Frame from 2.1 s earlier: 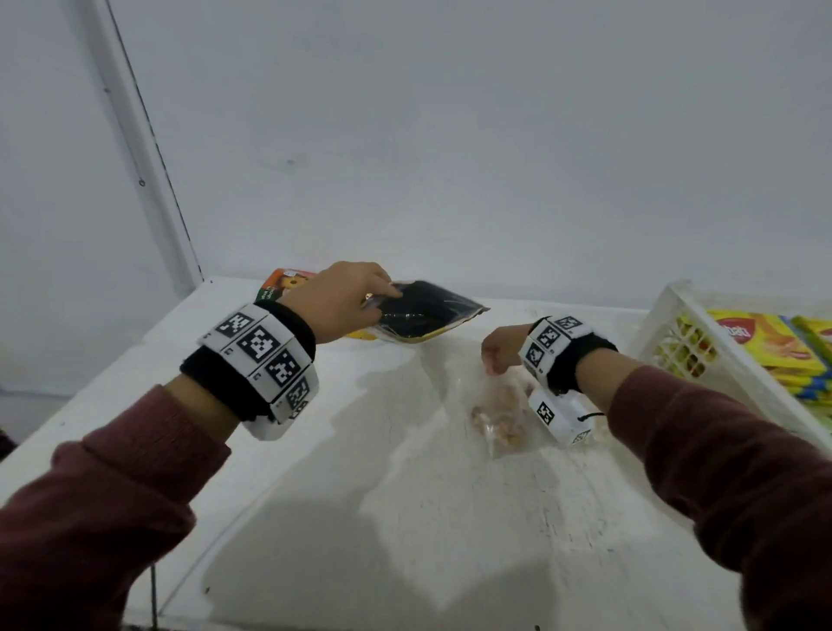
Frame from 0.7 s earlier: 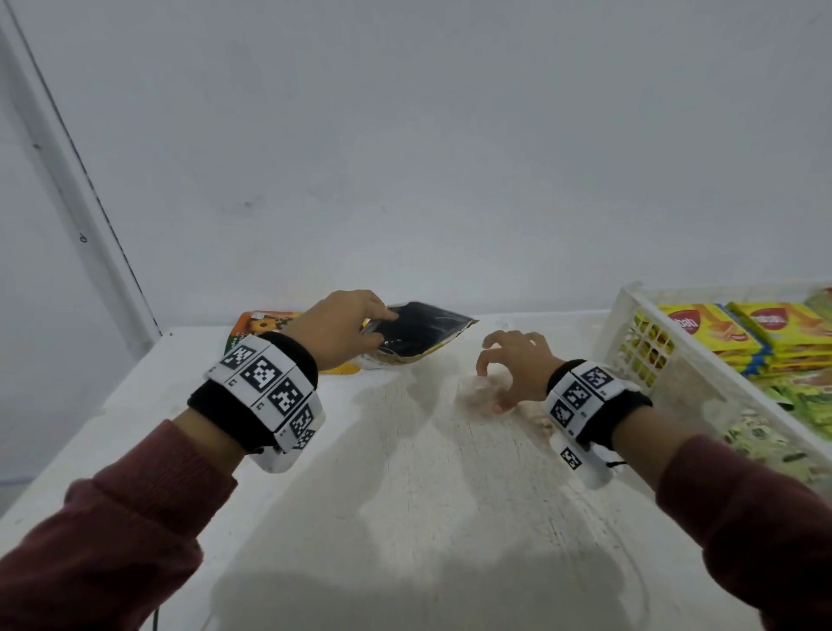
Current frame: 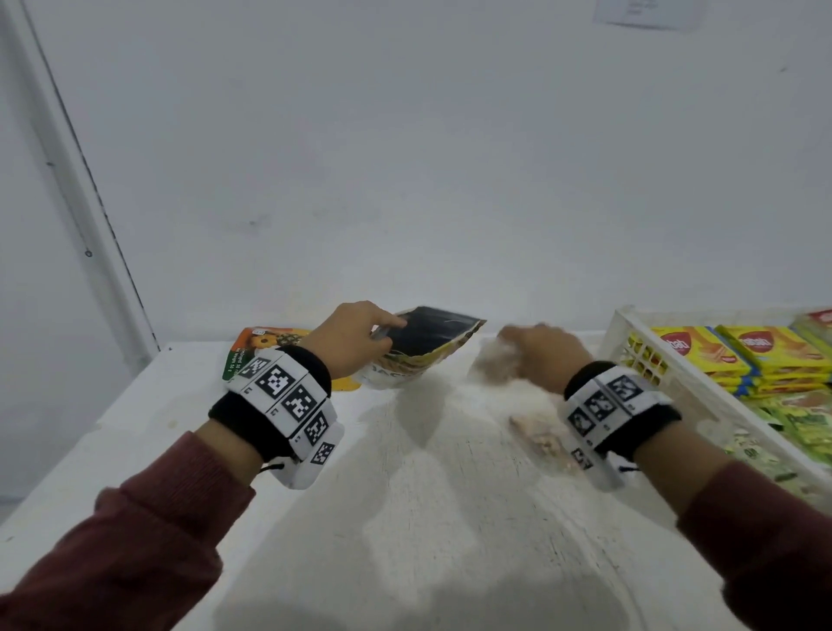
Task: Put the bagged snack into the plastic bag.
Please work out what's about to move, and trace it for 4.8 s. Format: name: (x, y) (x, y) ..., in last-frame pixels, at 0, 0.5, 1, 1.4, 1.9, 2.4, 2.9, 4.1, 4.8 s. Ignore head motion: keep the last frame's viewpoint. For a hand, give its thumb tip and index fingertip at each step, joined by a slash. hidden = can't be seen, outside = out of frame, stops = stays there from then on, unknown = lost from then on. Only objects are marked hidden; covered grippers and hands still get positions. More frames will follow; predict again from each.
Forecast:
jackfruit chips pouch: (422, 345) (432, 359) (423, 363) (431, 363) (437, 343) (447, 340) (449, 343) (451, 353) (454, 353)
small clear snack bag: (497, 362) (430, 290) (435, 341) (438, 346) hidden hidden hidden hidden hidden
small clear snack bag: (537, 437) (537, 437) (537, 437) (537, 437) (537, 437) (537, 437) (549, 439) (542, 417) (559, 346)
left hand: (386, 335)/(406, 316) (403, 342)/(419, 319) (414, 355)/(434, 319) (426, 354)/(445, 313) (406, 320)/(427, 310) (415, 322)/(427, 299) (416, 333)/(428, 305) (420, 339)/(435, 309) (423, 338)/(440, 306)
right hand: (513, 361)/(499, 337) (441, 309)/(452, 269) (459, 356)/(450, 341) (461, 365)/(460, 360) (458, 360)/(473, 350) (527, 337)/(508, 336) (525, 402)/(525, 401) (533, 439)/(533, 398) (552, 426)/(533, 411)

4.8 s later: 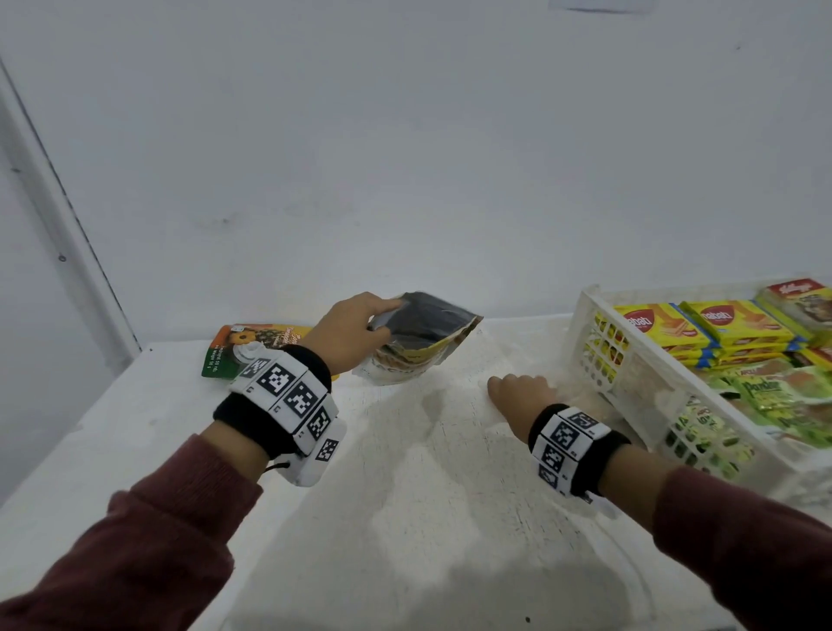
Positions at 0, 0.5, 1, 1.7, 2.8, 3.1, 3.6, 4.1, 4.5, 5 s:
jackfruit chips pouch: (419, 338) (418, 335) (403, 347) (415, 342) (431, 339) (432, 338) (430, 336) (430, 334) (432, 335) (422, 348)
small clear snack bag: (503, 318) (501, 224) (413, 318) hidden hidden hidden hidden hidden hidden hidden
small clear snack bag: hidden (558, 396) hidden hidden (545, 389) (534, 382) (520, 404) (513, 410) (504, 414) (524, 215)
left hand: (387, 324)/(404, 293) (393, 322)/(405, 290) (385, 327)/(398, 296) (396, 329)/(418, 291) (401, 322)/(411, 287) (403, 318)/(418, 283) (402, 314)/(416, 282) (402, 315)/(417, 280) (407, 314)/(420, 281) (394, 301)/(411, 273)
right hand: (520, 405)/(502, 392) (519, 238)/(515, 177) (430, 320)/(407, 298) (433, 369)/(399, 341) (533, 370)/(526, 368) (530, 354)/(525, 350) (506, 367)/(507, 362) (482, 410)/(483, 398) (500, 414)/(494, 400) (524, 214)/(534, 161)

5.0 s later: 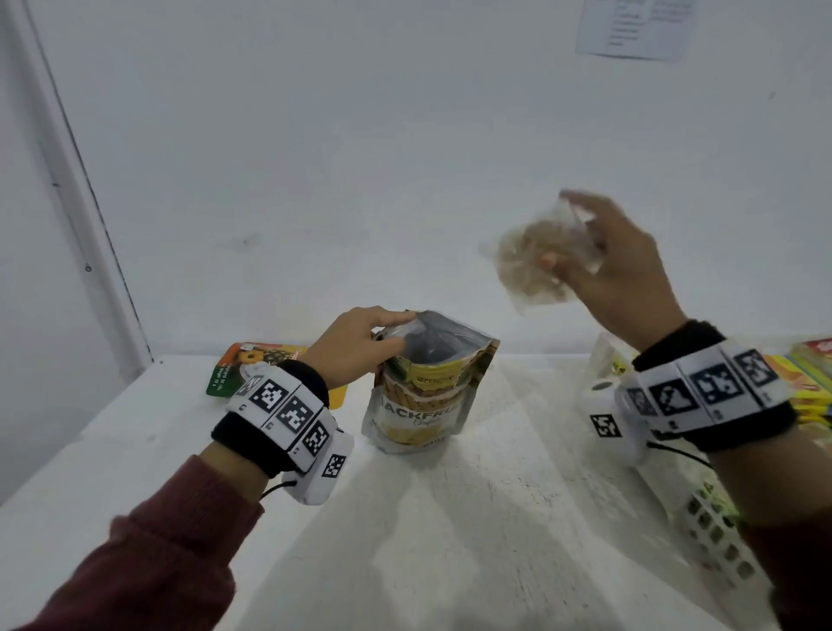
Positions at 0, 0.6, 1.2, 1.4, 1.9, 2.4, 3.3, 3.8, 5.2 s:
jackfruit chips pouch: (426, 386) (411, 387) (408, 378) (406, 383) (404, 387) (407, 378) (407, 403) (406, 398) (400, 399)
small clear snack bag: (539, 258) (406, 329) hidden hidden hidden hidden hidden hidden hidden
left hand: (400, 335)/(421, 307) (391, 319)/(402, 283) (410, 360)/(409, 326) (407, 357)/(402, 341) (403, 351)/(398, 346) (414, 342)/(404, 327) (404, 386)/(397, 360) (392, 349)/(390, 341) (365, 319)/(367, 328)
right hand: (539, 256)/(552, 204) (409, 326)/(401, 319) (409, 377)/(397, 327) (405, 372)/(403, 343) (401, 381)/(405, 352) (435, 352)/(441, 314) (412, 382)/(414, 359) (412, 387)/(431, 338) (433, 322)/(439, 328)

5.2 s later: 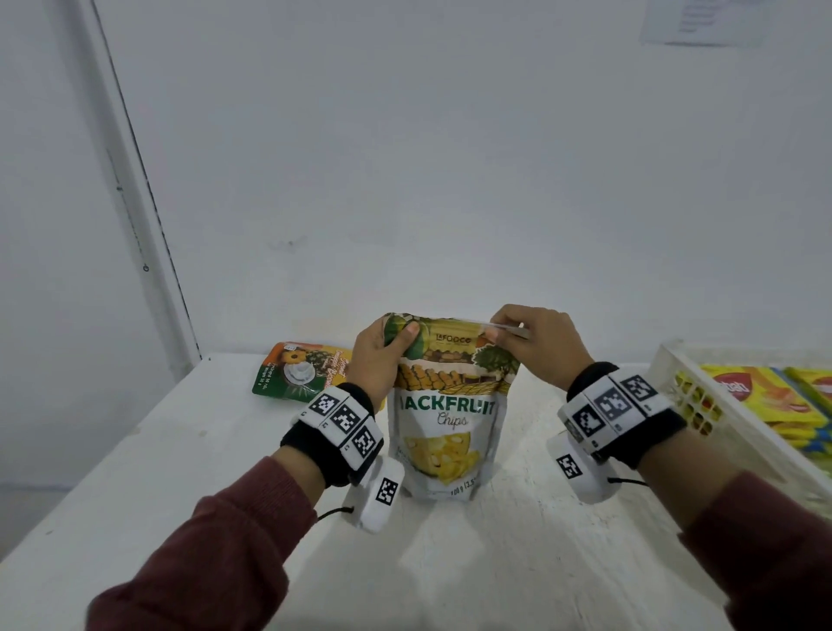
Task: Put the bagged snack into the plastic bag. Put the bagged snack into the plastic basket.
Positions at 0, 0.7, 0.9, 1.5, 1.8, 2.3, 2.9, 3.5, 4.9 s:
jackfruit chips pouch: (449, 407) (452, 397) (435, 397) (427, 367) (431, 377) (428, 386) (442, 430) (601, 407) outside
orange Pina biscuit pouch: (316, 372) (316, 372) (316, 372) (333, 376) (329, 389) (332, 433) (328, 429) (451, 390) outside
left hand: (414, 324)/(417, 334) (447, 392)/(431, 401) (431, 376)/(405, 397) (318, 375)/(310, 356) (327, 394)/(302, 391) (325, 422)/(293, 416) (327, 426)/(322, 413) (446, 369)/(418, 313) outside
right hand: (484, 328)/(490, 334) (457, 395)/(454, 371) (436, 420)/(421, 401) (425, 371)/(428, 357) (436, 382)/(431, 367) (424, 396)/(432, 377) (436, 427)/(462, 409) (616, 408)/(626, 366) outside

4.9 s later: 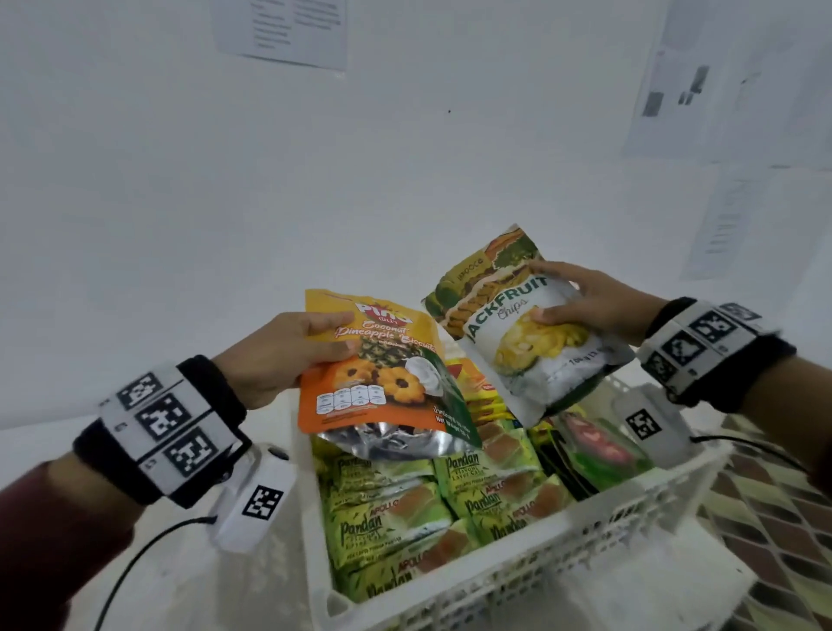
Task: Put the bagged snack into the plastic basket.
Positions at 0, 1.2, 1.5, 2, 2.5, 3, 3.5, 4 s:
jackfruit chips pouch: (526, 325) (503, 402) (518, 379) (495, 440) (491, 442) outside stops
orange Pina biscuit pouch: (383, 373) (400, 473) (414, 484) (412, 485) (413, 486) (412, 474) stops
white plastic basket of snacks: (487, 507) (487, 507) (487, 507) (487, 507) (487, 507) (487, 507) (487, 475) (460, 498)
left hand: (361, 344)/(360, 311) (393, 457)/(368, 413) (435, 469)/(410, 406) (435, 464)/(401, 417) (443, 455)/(410, 411) (320, 421)/(276, 396) (306, 501)/(293, 504) (202, 539)/(182, 559)
right hand: (530, 317)/(521, 267) (589, 387)/(524, 347) (570, 353)/(534, 326) (549, 401)/(520, 361) (546, 459)/(484, 407) (598, 354)/(594, 326) (607, 384)/(647, 386) (583, 380)/(626, 378)

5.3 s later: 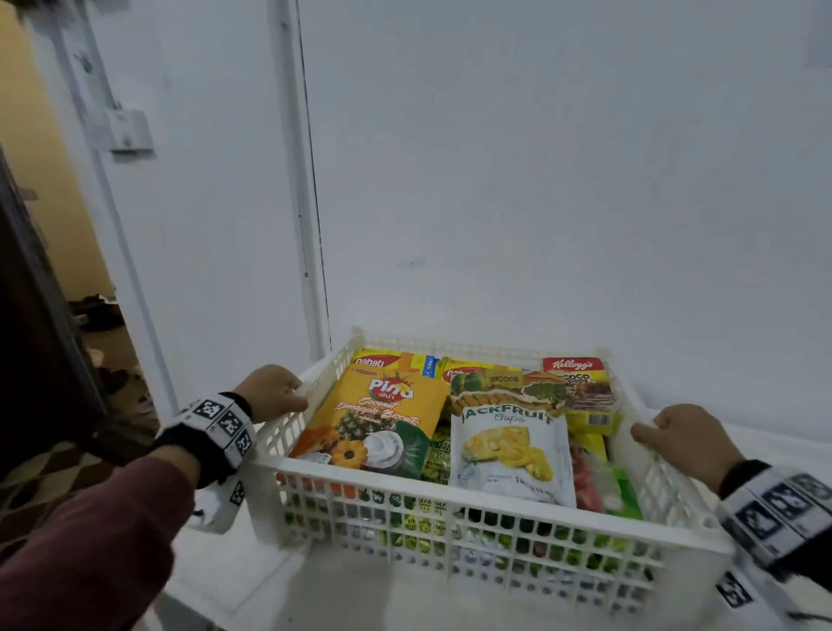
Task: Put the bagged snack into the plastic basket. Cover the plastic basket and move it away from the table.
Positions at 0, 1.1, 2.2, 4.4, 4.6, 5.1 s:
white plastic basket of snacks: (474, 475) (452, 430) (513, 437) stops
left hand: (303, 406)/(284, 405) (327, 373)/(324, 359) outside outside outside/(809, 431) (604, 476)/(574, 449)
right hand: (635, 432)/(675, 442) (625, 415)/(634, 446) outside outside outside outside

